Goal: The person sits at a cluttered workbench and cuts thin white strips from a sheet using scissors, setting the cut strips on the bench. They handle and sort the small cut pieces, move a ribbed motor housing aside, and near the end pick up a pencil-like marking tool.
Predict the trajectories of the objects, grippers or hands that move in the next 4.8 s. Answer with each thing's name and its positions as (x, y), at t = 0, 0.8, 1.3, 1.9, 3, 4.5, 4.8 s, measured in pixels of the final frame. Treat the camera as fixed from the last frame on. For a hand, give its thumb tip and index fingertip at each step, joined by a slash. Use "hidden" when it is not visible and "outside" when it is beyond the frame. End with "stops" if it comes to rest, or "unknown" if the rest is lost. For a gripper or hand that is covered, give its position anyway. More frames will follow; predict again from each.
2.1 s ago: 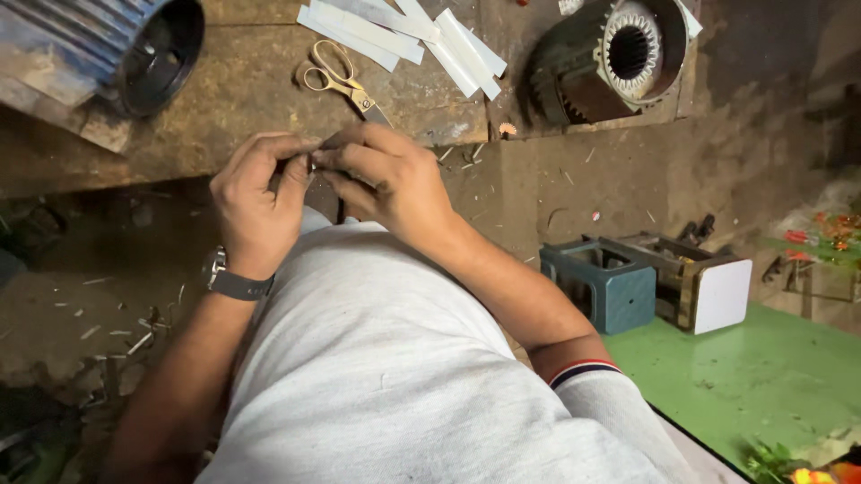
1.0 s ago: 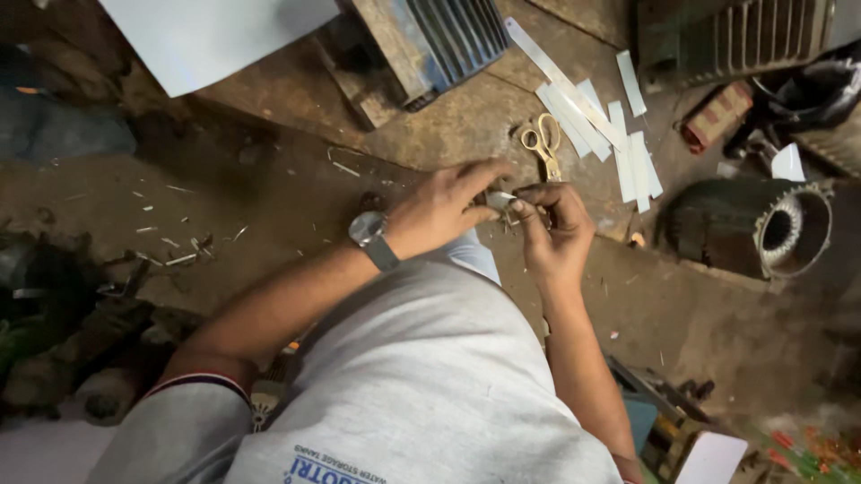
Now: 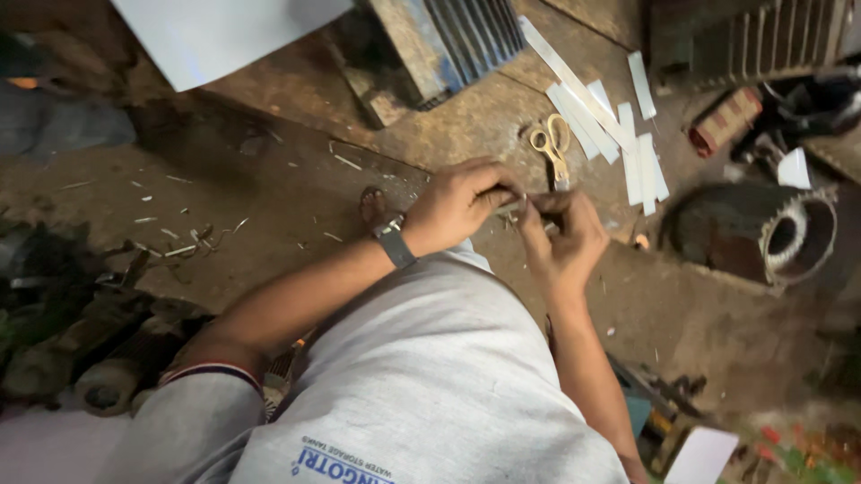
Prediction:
gold-handled scissors: (557, 159) (557, 159) (537, 163) (526, 175) (590, 193) (568, 145) (576, 162)
white insulation strip: (514, 204) (536, 185) (491, 138) (492, 142) (559, 160) (519, 141) (487, 149)
left hand: (507, 194)/(511, 184) (530, 182)/(534, 172) (502, 182)/(515, 164) (500, 189)/(509, 172) (549, 159)/(548, 150) (516, 134)/(522, 125) (479, 136)/(477, 120)
right hand: (525, 201)/(537, 204) (541, 194)/(552, 191) (535, 166)/(545, 153) (535, 170)/(537, 156) (559, 168)/(566, 165) (542, 159)/(572, 129) (481, 163)/(498, 135)

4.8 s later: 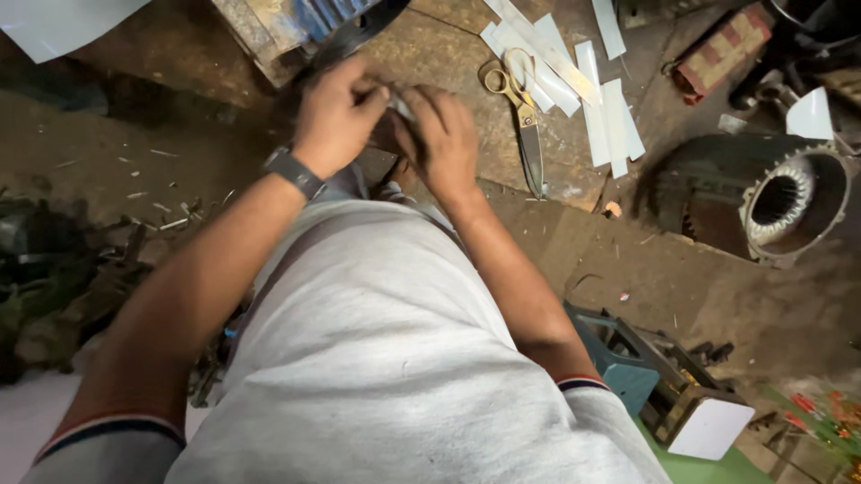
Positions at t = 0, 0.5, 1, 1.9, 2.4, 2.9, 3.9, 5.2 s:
blue ribbed motor housing: (312, 27) (312, 27) (312, 27) (294, 26) outside outside outside (313, 1)
left hand: (388, 89)/(384, 70) (269, 126)/(258, 110) (242, 111)/(233, 100) unknown
right hand: (396, 122)/(405, 87) (350, 42)/(362, 24) (346, 31)/(366, 23) (347, 55)/(364, 42) (443, 43)/(447, 40) (496, 32)/(488, 20) (425, 85)/(429, 80) (463, 163)/(481, 155)

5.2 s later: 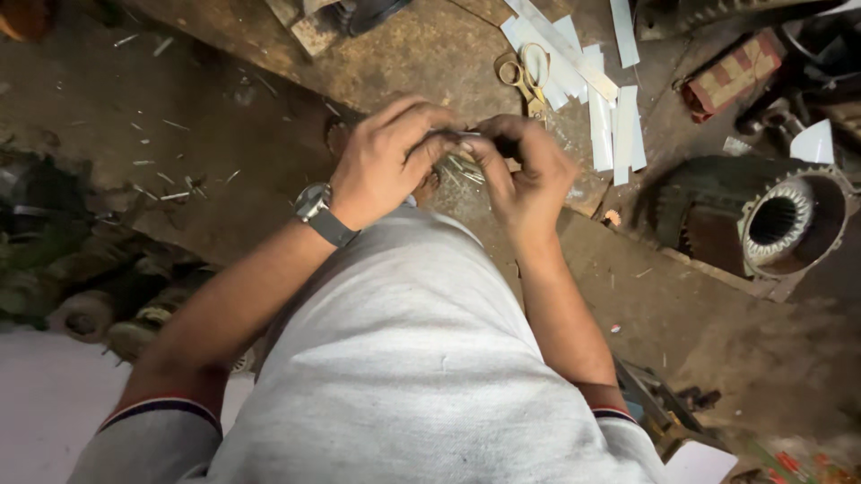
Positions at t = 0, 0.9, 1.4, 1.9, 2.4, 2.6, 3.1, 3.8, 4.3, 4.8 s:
gold-handled scissors: (531, 93) (531, 93) (531, 93) (531, 93) (531, 93) (531, 93) (531, 93) (519, 115) (507, 129) (536, 139)
white insulation strip: (468, 136) (448, 174) (465, 142) (438, 116) (425, 121) (439, 109) (452, 96) (463, 86) (462, 84) (480, 134)
left hand: (444, 139)/(452, 120) (456, 146)/(448, 120) (449, 150)/(452, 115) (420, 121)/(431, 91) (415, 115)/(422, 101) (420, 111)/(428, 93) (477, 103)/(477, 93) (468, 137)/(486, 111) (471, 140)/(481, 125) (460, 174)/(468, 169)
right hand: (469, 135)/(487, 128) (477, 145)/(482, 139) (467, 145)/(478, 144) (464, 118)/(480, 110) (427, 127)/(437, 129) (443, 128)/(453, 123) (494, 136)/(515, 116) (507, 116)/(517, 113) (517, 130)/(520, 111) (496, 123)/(500, 123)

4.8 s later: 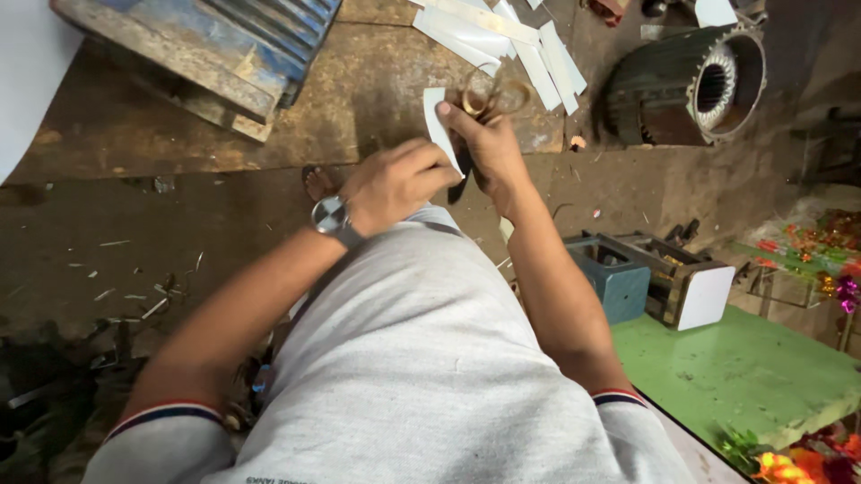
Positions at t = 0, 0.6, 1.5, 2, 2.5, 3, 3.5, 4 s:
gold-handled scissors: (486, 108) (495, 106) (446, 91) (463, 61) (476, 91) stops
white insulation strip: (440, 130) (387, 33) (391, 87) (421, 81) (334, 89) (313, 80) (293, 71) (322, 114)
left hand: (445, 177)/(450, 170) (441, 89)/(441, 86) (420, 131)/(425, 116) (399, 82)/(406, 68) (309, 129)/(302, 117) (210, 174)/(208, 170) (171, 160)/(167, 155) (272, 167)/(269, 161)
right hand: (446, 111)/(447, 108) (474, 94)/(489, 84) (446, 96)/(452, 81) (429, 106)/(447, 64) (336, 101)/(336, 76) (284, 63)/(286, 40) (297, 85)/(308, 76) (330, 131)/(333, 100)

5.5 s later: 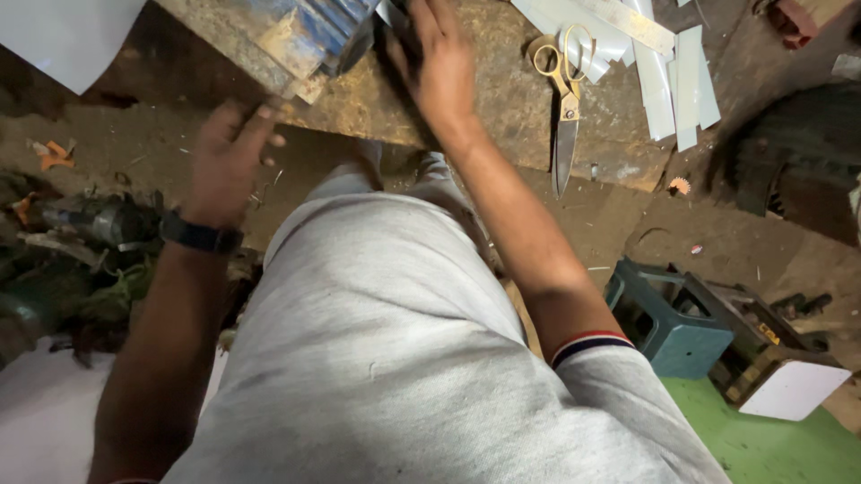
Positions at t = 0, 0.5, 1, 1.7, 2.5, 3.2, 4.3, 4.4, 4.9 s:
blue ribbed motor housing: (282, 30) (285, 29) (264, 20) outside outside outside stops
white insulation strip: hidden hidden hidden hidden hidden hidden (498, 134) (488, 129) (439, 119)
left hand: (267, 111)/(278, 106) (190, 74)/outside (264, 57)/outside outside outside (202, 11)/(207, 19) (478, 128)/(480, 105) (476, 124)/(484, 101) (425, 117)/(429, 98)
right hand: (384, 28)/outside (394, 22)/outside outside (535, 39)/(543, 23) (462, 58)/(479, 36) (511, 18)/outside (521, 159)/(523, 140) (504, 158)/(511, 140) (448, 118)/(462, 115)

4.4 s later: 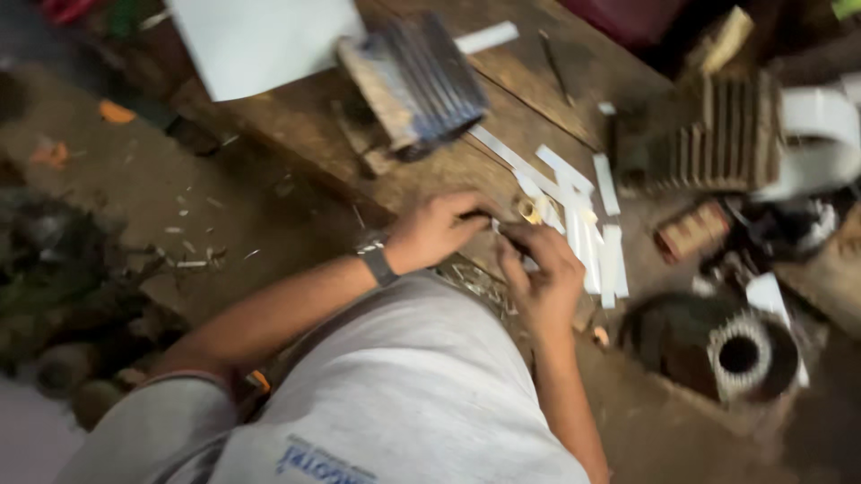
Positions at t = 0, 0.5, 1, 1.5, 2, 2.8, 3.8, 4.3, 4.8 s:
gold-handled scissors: (530, 212) (530, 212) (530, 212) (530, 212) (530, 212) (530, 212) (530, 212) (551, 247) (522, 243)
white insulation strip: (494, 225) (465, 208) (444, 225) (463, 224) (480, 233) (479, 244) (474, 269) (476, 206) (479, 217)
left hand: (484, 223)/(494, 210) (457, 204)/(464, 194) (458, 197)/(463, 184) (450, 238)/(475, 205) (469, 232)/(476, 220) (470, 238)/(477, 225) (485, 254)/(484, 247) (496, 247)/(497, 244) (478, 259)/(498, 241)
right hand: (500, 242)/(509, 232) (472, 208)/(482, 208) (482, 210)/(491, 203) (476, 225)/(482, 222) (481, 241)/(490, 234) (487, 254)/(487, 253) (489, 271)/(497, 268) (537, 251)/(563, 236) (509, 243)/(519, 243)

